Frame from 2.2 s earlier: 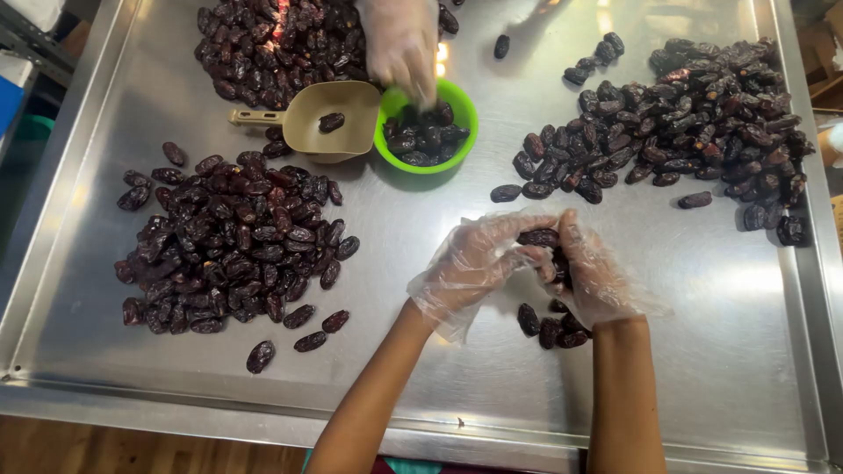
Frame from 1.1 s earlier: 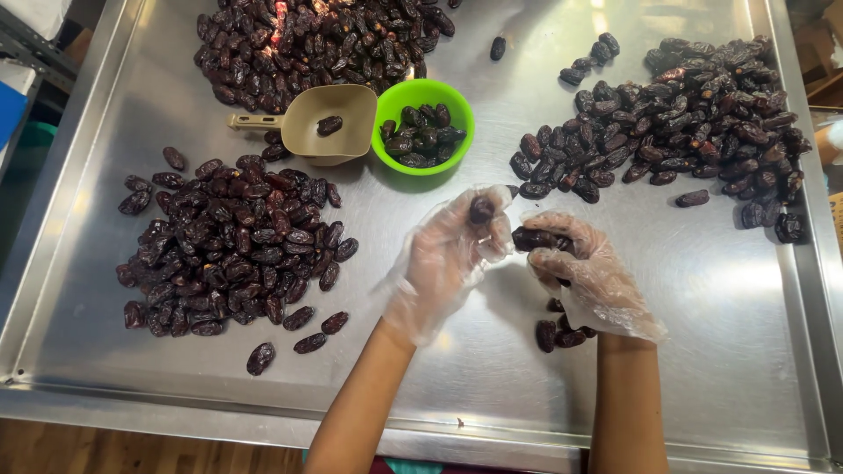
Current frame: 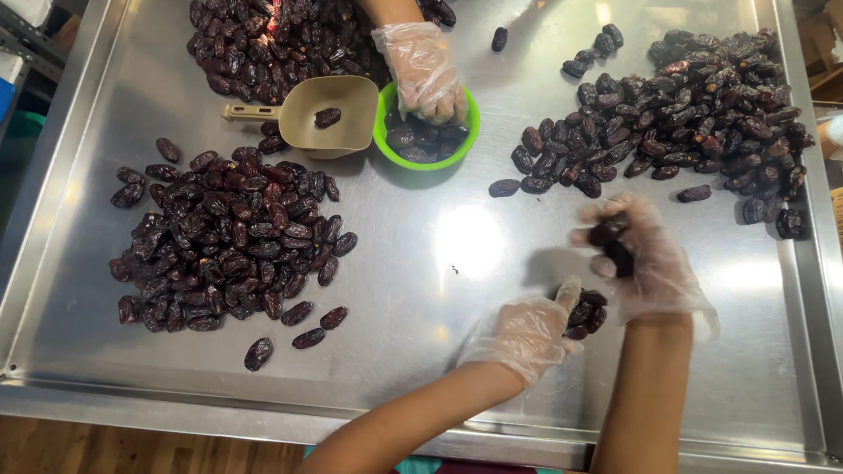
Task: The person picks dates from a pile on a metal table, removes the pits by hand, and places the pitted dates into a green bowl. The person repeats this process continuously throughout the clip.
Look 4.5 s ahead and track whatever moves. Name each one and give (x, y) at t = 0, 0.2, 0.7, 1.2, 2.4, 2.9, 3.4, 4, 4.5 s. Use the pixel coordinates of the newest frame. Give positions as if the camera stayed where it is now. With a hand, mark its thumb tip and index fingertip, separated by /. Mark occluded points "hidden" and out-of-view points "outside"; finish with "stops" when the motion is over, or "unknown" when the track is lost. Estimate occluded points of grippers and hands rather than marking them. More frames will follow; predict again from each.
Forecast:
handful of dark dates: (614, 245) (649, 254) (555, 268) (579, 250) hidden (606, 250) (594, 252) (536, 241) (494, 245)
dark date: hidden hidden (523, 241) (517, 217) hidden (492, 262) (504, 269) hidden hidden
dark date: hidden hidden (517, 282) (517, 282) (516, 275) (530, 230) (538, 245) hidden hidden
left hand: (581, 342)/(574, 280) (535, 312)/(549, 295) (531, 250)/(529, 232) (532, 219)/(519, 208) (529, 289)/(512, 293) (522, 210)/(528, 224) (537, 227)/(544, 242) (510, 214)/(523, 234) (492, 205)/(503, 222)
right hand: (616, 195)/(615, 212) (625, 249)/(623, 235) (541, 288)/(544, 273) (576, 233)/(561, 225) (538, 302)/(540, 303) (599, 232)/(574, 222) (592, 230)/(568, 228) (549, 218)/(560, 213) (528, 233)/(522, 237)

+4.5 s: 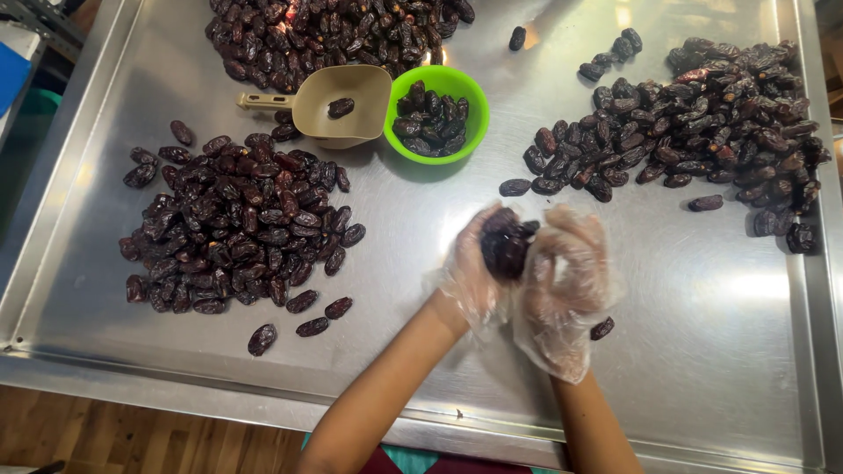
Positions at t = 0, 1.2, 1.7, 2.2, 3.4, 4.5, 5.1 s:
reddish-brown date: hidden (510, 273) (526, 264) (436, 233) (467, 211) hidden hidden
dark date: (602, 328) hidden (577, 253) (583, 225) (551, 220) hidden hidden
dark oval date: (514, 187) (514, 187) (514, 187) (514, 187) (514, 187) (514, 187) (509, 212)
dark date: hidden hidden (439, 215) hidden (454, 229) hidden hidden
left hand: (506, 203)/(516, 221) (270, 135)/(235, 127) (530, 272)/(517, 258) (439, 217)/(452, 214) (478, 217)/(473, 203) (402, 189)/(394, 174) (358, 165)/(357, 160)
right hand: (544, 233)/(537, 237) (514, 292)/(505, 275) (570, 275)/(559, 239) (571, 234)/(566, 218) (534, 236)/(555, 189) (588, 226)/(527, 182) (493, 225)/(488, 205)

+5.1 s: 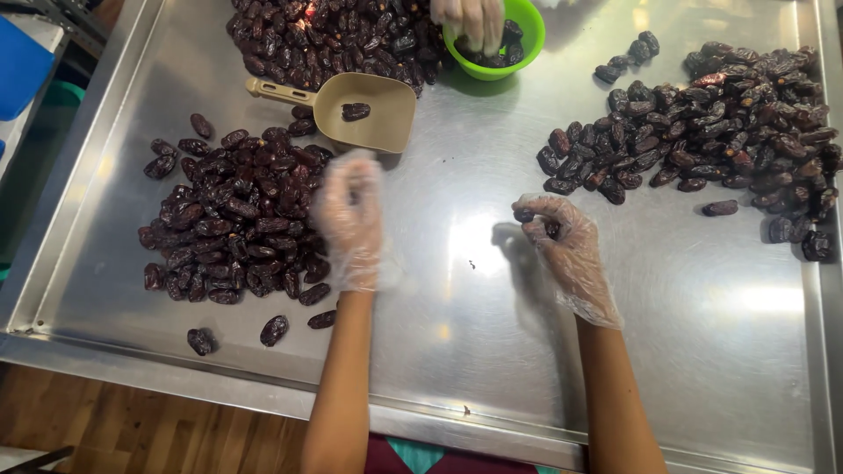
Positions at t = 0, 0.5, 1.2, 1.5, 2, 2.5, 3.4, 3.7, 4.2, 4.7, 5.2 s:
dark oval date: (524, 215) (479, 252) hidden hidden hidden hidden hidden hidden hidden hidden hidden
cluster of dark dates: hidden (580, 173) (587, 157) (621, 151) (623, 193) (567, 308) (572, 330) stops
dark date: hidden hidden hidden hidden hidden hidden (537, 244) (535, 245) (535, 238) (520, 229) hidden
handful of dark dates: hidden hidden hidden hidden hidden hidden (572, 245) (593, 234) (595, 230) (626, 265) (601, 264)
left hand: (375, 164)/(375, 158) (475, 198)/(521, 220) (354, 159)/(338, 140) (358, 158)/(346, 142) (438, 218)/(433, 203) (457, 206)/(461, 210) (529, 247)/(544, 232) (550, 256)/(553, 226) (547, 250)/(540, 216) (538, 234)/(535, 218) (534, 346)/(539, 323)
right hand: (507, 227)/(503, 207) (488, 249)/(474, 238) (530, 172)/(555, 143) (571, 136)/(597, 121) (586, 178)/(610, 164) (560, 283)/(560, 269) (546, 250)/(554, 237) (566, 240)/(584, 200) (599, 228)/(606, 212) (619, 233)/(620, 236) (573, 271)/(565, 256)

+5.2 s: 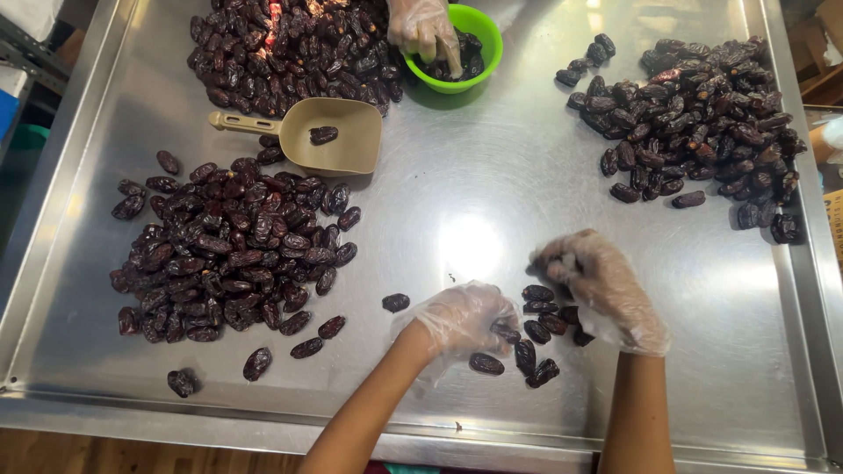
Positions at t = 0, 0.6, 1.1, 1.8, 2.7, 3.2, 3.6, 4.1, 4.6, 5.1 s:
reddish-brown date: (504, 330) (511, 258) (509, 258) (505, 261) hidden hidden hidden hidden hidden hidden
handful of dark dates: (566, 266) (568, 245) (562, 257) (566, 255) (536, 253) (531, 259) (530, 263) (537, 253) (529, 259) (528, 259)
left hand: (511, 353)/(515, 329) (517, 259)/(519, 241) (519, 256)/(516, 244) (497, 240)/(503, 254) (505, 257)/(501, 268) (500, 256)/(497, 271) (500, 263)/(508, 266) (508, 263)/(505, 269) (494, 266)/(482, 286) (500, 264)/(495, 280)
right hand: (540, 275)/(532, 261) (578, 232)/(568, 213) (569, 236)/(553, 228) (588, 216)/(558, 231) (518, 243)/(521, 239) (517, 243)/(521, 244) (521, 242)/(522, 241) (520, 244)/(521, 240) (509, 250)/(506, 246) (520, 250)/(519, 247)

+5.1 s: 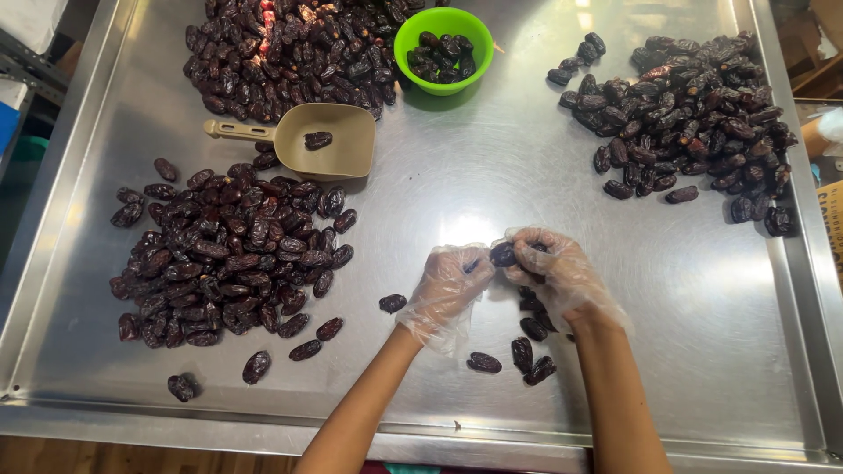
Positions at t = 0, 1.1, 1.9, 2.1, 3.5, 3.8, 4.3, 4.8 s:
left hand: (493, 262)/(489, 277) (442, 253)/(484, 257) (479, 261)/(492, 268) (491, 264)/(482, 278) (497, 261)/(487, 273) (483, 273)/(486, 277) (494, 265)/(479, 285) (472, 234)/(496, 248)
right hand: (513, 247)/(512, 244) (511, 252)/(510, 248) (519, 243)/(521, 242) (511, 248)/(510, 247) (516, 246)/(517, 247) (512, 253)/(510, 255) (517, 255)/(514, 257) (539, 227)/(519, 221)

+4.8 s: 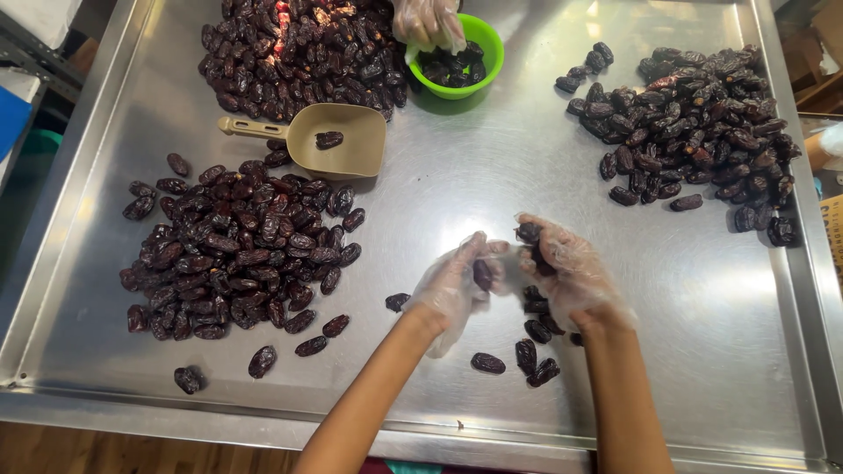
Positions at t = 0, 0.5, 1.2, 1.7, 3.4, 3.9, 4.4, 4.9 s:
cluster of dark dates: (537, 336) (537, 336) (537, 336) (537, 336) (537, 336) (520, 325) (522, 346) (522, 346)
handful of dark dates: (536, 248) (487, 278) (332, 217) hidden hidden hidden hidden hidden
dark blemished date: hidden (585, 236) (614, 227) (622, 217) (514, 100) stops
dark date: hidden hidden hidden hidden hidden hidden (519, 296) (499, 252)
left hand: (478, 236)/(501, 250) (493, 243)/(512, 255) (353, 186)/(348, 201) (480, 307)/(495, 306) (432, 209)/(411, 234) (489, 260)/(483, 257) (496, 265)/(514, 262) (496, 252)/(506, 229)
right hand: (545, 230)/(525, 224) (624, 218)/(574, 230) (647, 216)/(606, 218) (651, 212)/(615, 204) (591, 181)/(581, 172) (534, 246)/(507, 232) (535, 298)/(549, 283) (536, 262)/(535, 270)

